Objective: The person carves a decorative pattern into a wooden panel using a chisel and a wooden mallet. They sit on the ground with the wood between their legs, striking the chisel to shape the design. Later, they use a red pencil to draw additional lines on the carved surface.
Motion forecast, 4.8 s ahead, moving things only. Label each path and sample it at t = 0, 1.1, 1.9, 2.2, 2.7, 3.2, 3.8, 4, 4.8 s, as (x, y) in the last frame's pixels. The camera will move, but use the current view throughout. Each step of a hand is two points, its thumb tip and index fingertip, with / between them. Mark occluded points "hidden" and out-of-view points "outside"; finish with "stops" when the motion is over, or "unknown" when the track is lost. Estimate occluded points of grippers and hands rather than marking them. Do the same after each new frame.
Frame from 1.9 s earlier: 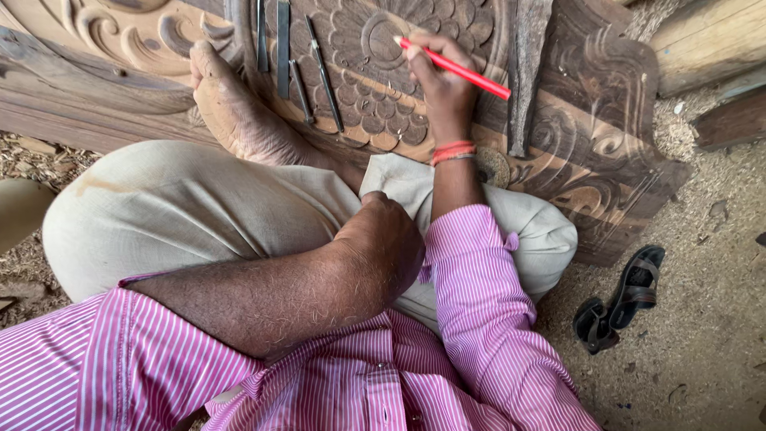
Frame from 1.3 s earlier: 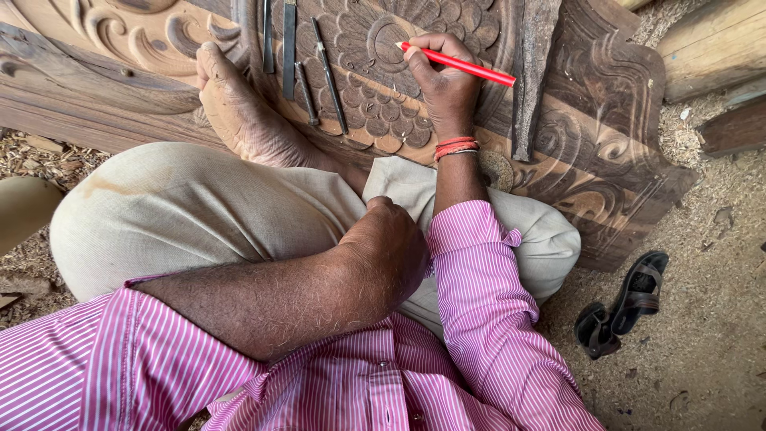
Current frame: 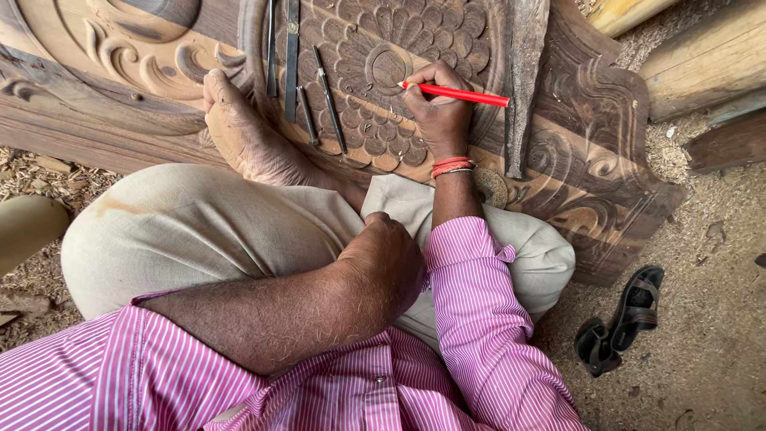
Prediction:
right hand: (410, 88)/(412, 86) (408, 78)/(413, 77) (416, 77)/(420, 75) (420, 77)/(424, 73) (417, 75)/(418, 73) (413, 76)/(412, 73) (416, 72)/(418, 67) (418, 70)/(417, 64) (410, 75)/(410, 71)

